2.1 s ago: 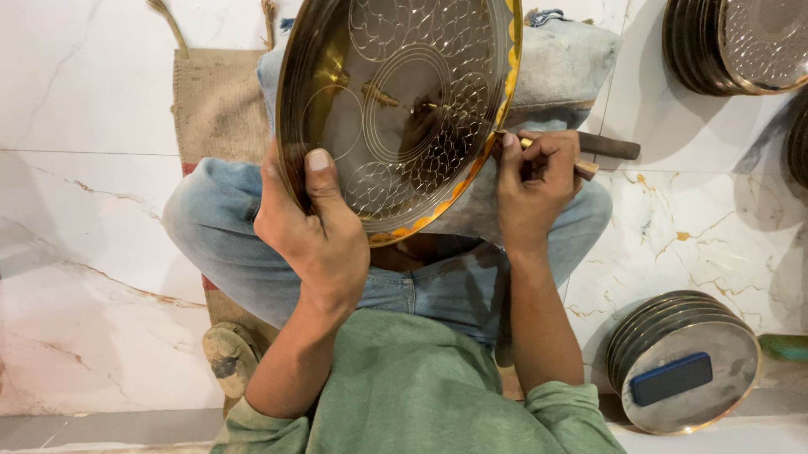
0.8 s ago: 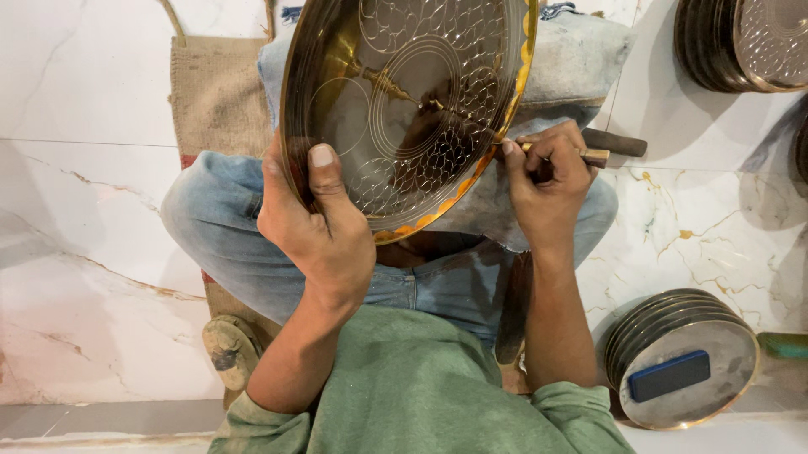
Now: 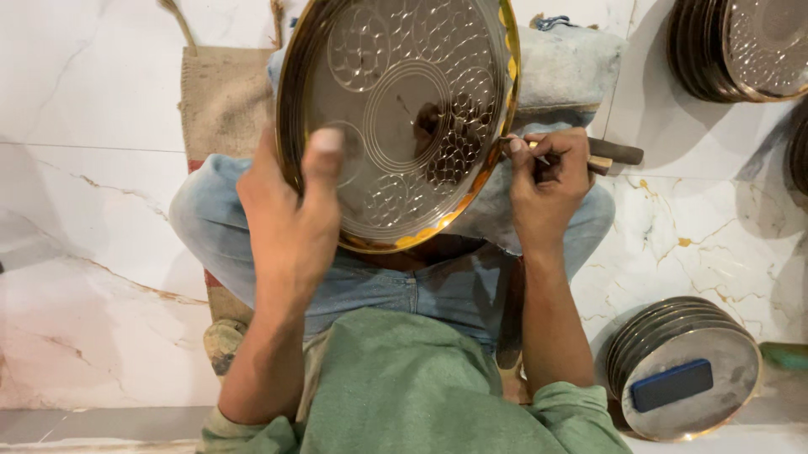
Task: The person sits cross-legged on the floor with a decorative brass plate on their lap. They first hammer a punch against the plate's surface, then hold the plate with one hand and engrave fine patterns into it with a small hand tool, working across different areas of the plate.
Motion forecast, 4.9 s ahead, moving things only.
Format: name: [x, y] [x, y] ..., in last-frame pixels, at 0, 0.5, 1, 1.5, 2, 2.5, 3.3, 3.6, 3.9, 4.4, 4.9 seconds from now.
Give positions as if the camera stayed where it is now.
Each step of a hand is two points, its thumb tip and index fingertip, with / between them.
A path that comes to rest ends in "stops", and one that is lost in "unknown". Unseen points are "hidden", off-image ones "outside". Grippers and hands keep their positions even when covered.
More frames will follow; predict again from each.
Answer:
engraved brass plate: [398, 113] [400, 112] [405, 111] [404, 111] [405, 112] [405, 106] [418, 104] stops
left hand: [328, 141]/[309, 127] [308, 142]/[301, 122] [320, 144]/[306, 121] [319, 145]/[300, 119] [318, 142]/[299, 122] [315, 142]/[300, 122] [334, 162]/[311, 131] [331, 164]/[309, 135] stops
right hand: [513, 140]/[537, 150] [518, 137]/[534, 151] [523, 132]/[540, 148] [512, 139]/[534, 161] [507, 145]/[530, 168] [528, 148]/[548, 161] [520, 138]/[535, 162] [514, 143]/[533, 169] [513, 145]/[533, 169] [506, 153]/[534, 176] [504, 159]/[532, 176]

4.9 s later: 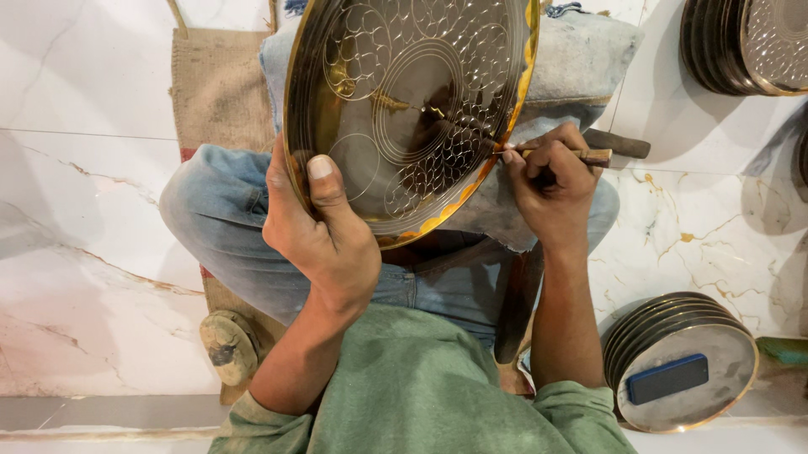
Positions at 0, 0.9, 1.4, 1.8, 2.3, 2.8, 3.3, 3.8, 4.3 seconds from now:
engraved brass plate: [412, 98] [404, 112] [404, 105] [407, 108] [408, 106] [405, 109] [405, 106] [399, 116] [406, 116]
left hand: [318, 159]/[292, 130] [319, 116]/[316, 108] [311, 133]/[299, 114] [318, 141]/[299, 117] [320, 144]/[296, 114] [313, 142]/[292, 115] [313, 147]/[293, 120] [315, 134]/[308, 146] [319, 142]/[309, 129]
right hand: [506, 153]/[535, 172] [524, 131]/[546, 142] [525, 128]/[542, 147] [523, 129]/[541, 151] [514, 138]/[541, 159] [509, 146]/[539, 165] [524, 142]/[551, 156] [526, 133]/[545, 146] [532, 127]/[546, 146]

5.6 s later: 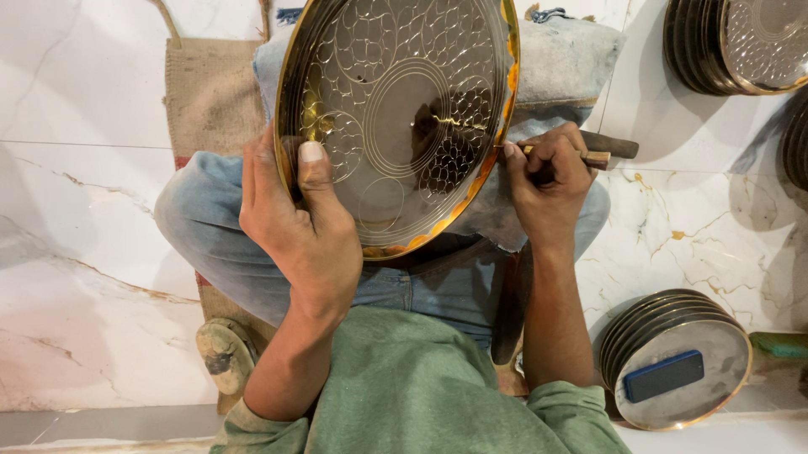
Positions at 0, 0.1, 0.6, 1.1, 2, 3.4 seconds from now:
engraved brass plate: [398, 116] [398, 116] [400, 107] [401, 106] [399, 107] [411, 98]
left hand: [311, 143]/[298, 122] [311, 142]/[297, 120] [314, 146]/[297, 128] [319, 148]/[300, 129] [316, 148]/[296, 129] [332, 172]/[303, 141]

